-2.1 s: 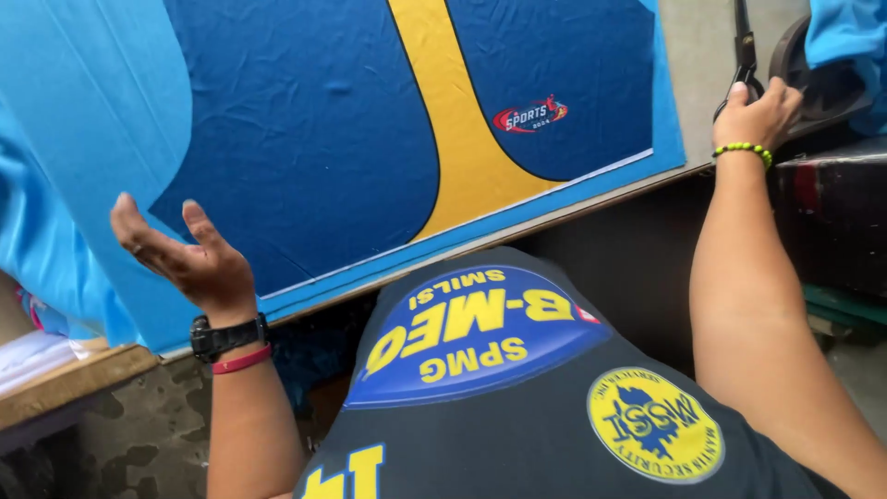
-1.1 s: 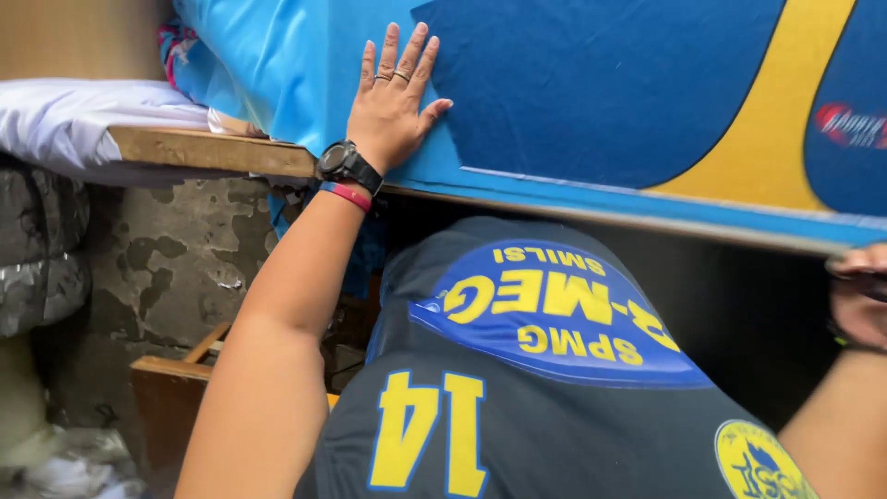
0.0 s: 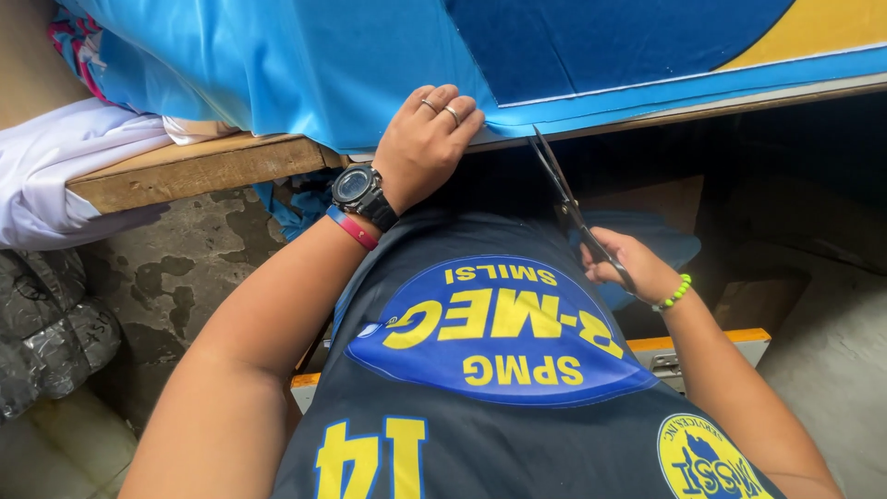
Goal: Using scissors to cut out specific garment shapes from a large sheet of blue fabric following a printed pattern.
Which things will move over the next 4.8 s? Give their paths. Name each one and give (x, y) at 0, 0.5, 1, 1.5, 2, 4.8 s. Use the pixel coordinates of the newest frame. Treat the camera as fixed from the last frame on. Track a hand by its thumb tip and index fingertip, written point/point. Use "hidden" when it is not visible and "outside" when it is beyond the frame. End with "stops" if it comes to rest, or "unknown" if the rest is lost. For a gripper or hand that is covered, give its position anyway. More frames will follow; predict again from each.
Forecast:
black-handled scissors: (572, 211) (539, 178) (538, 174) (527, 150) (506, 116) outside
left hand: (465, 114)/(478, 112) (452, 105)/(436, 86) stops
right hand: (586, 272)/(587, 267) (550, 238)/(557, 232) (547, 233)/(559, 233) (535, 215)/(550, 211) (517, 188)/(529, 184) (233, 35)/(239, 50)

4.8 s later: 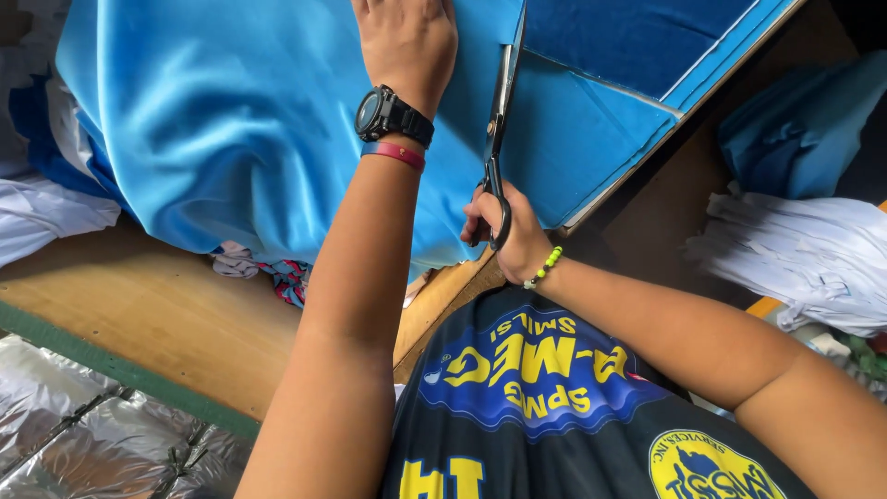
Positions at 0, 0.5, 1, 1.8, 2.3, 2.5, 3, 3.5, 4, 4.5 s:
black-handled scissors: (496, 132) (485, 123) (492, 112) (516, 80) (543, 48) (556, 27) outside outside outside outside
right hand: (470, 203)/(476, 209) (451, 192)/(459, 197) (456, 177)/(460, 186) (484, 152)/(494, 161) (521, 123)/(536, 134) (537, 103)/(549, 111) (569, 62)/(575, 73) (581, 11)/(585, 21) outside outside

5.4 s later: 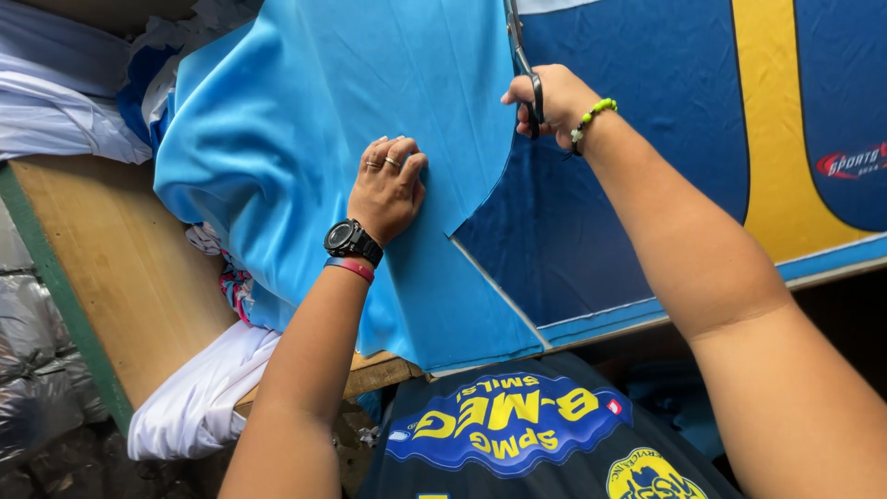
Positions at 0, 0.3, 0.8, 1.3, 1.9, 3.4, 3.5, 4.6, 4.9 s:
black-handled scissors: (520, 49) (518, 14) outside (817, 309) outside outside outside outside outside
large light blue fabric sheet: (326, 159) (326, 159) (326, 159) (307, 182) (475, 274) stops
left hand: (414, 176)/(423, 162) (413, 175)/(422, 160) (413, 179)/(424, 150) (348, 221)/(348, 188) (882, 195)/outside unknown
right hand: (506, 97)/(516, 100) (501, 55)/(518, 62) outside (772, 347)/(790, 366) outside outside outside outside outside

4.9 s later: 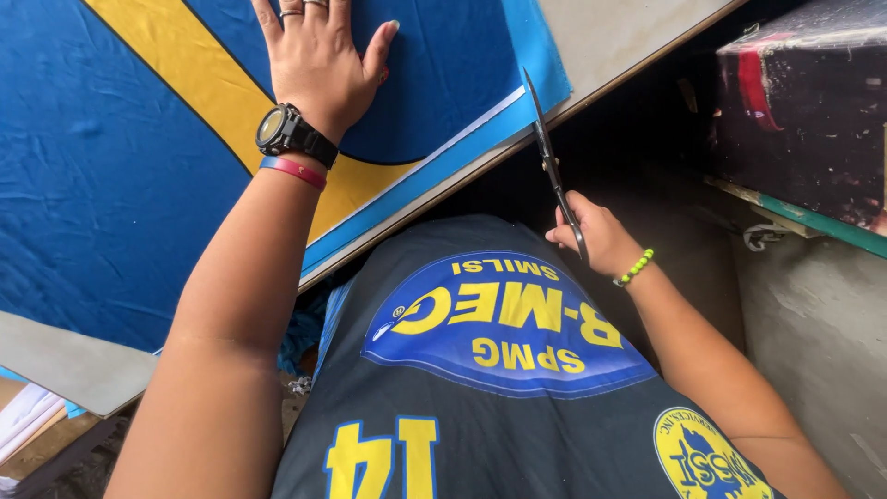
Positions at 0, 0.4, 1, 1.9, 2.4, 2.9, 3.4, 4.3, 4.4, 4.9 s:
black-handled scissors: (550, 165) (549, 158) (538, 128) (516, 53) (510, 14) outside outside outside outside outside
left hand: (394, 26)/outside (393, 23)/outside (391, 24)/outside (389, 21)/outside (388, 20)/outside (384, 18)/outside (375, 16)/outside stops
right hand: (551, 231)/(562, 232) (544, 224)/(559, 227) (533, 197)/(548, 202) (516, 133)/(530, 137) (507, 100)/(523, 103) (577, 71)/(599, 60) outside outside outside outside

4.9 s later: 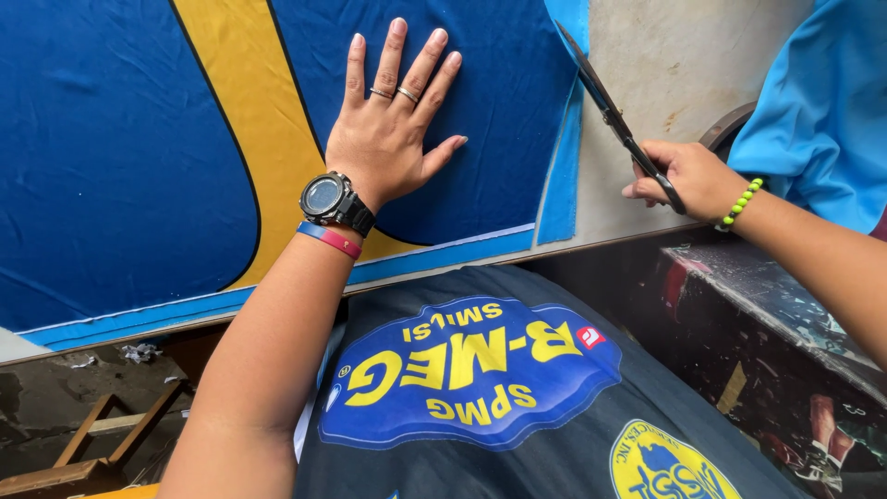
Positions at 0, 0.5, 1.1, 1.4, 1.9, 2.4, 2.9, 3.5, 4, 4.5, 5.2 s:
black-handled scissors: (615, 121) (593, 114) (571, 94) (565, 78) (554, 51) outside outside outside (655, 110) (599, 210) (486, 88)
navy printed garment panel with yellow stripe: (259, 100) (259, 100) (259, 100) (259, 100) (259, 100) (259, 100) (259, 100) (259, 100) (264, 66) (281, 113) (316, 207)
left hand: (474, 139)/(462, 53) (469, 140)/(459, 52) (471, 138)/(461, 51) (472, 138)/(461, 49) (471, 138)/(461, 49) (468, 137)/(462, 50) (470, 140)/(461, 49) (469, 144)/(459, 49) outside unknown
right hand: (624, 191)/(646, 187) (593, 184)/(612, 182) (564, 171)/(582, 174) (550, 161)/(565, 164) (538, 137)/(545, 142) (533, 68)/(530, 82) (526, 6)/(526, 18) outside (618, 202)/(615, 209) (573, 303)/(580, 299) (530, 144)/(562, 124)

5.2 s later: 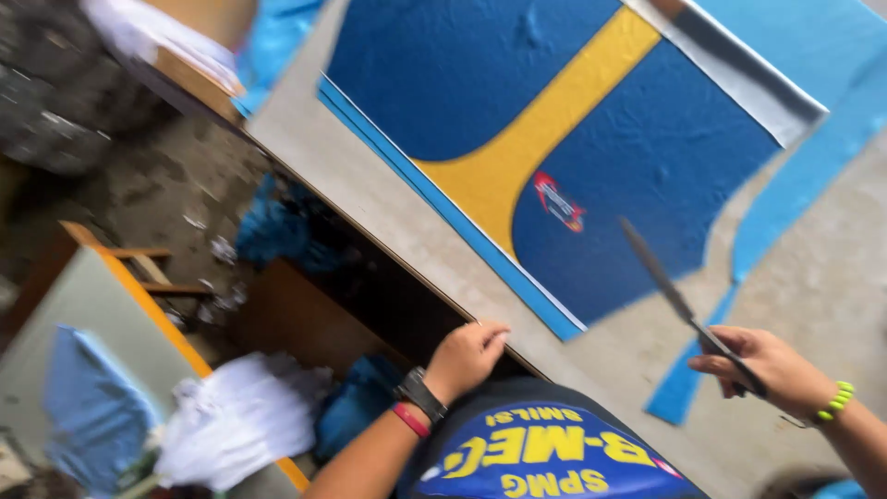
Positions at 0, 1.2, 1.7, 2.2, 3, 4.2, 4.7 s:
black-handled scissors: (689, 316) (645, 379) (624, 363) (619, 360) (572, 312) (518, 262) (494, 239)
left hand: (503, 338)/(510, 334) (570, 324)/(566, 335) (570, 326)/(566, 336) (570, 326)/(565, 336) (572, 332)/(572, 337) (571, 334)/(571, 344) (569, 333)/(570, 354)
right hand: (692, 366)/(722, 373) (696, 441)/(698, 445) (648, 420)/(652, 412) (643, 407)/(660, 412) (590, 360)/(604, 361) (539, 303)/(554, 306) (510, 278)/(526, 277)

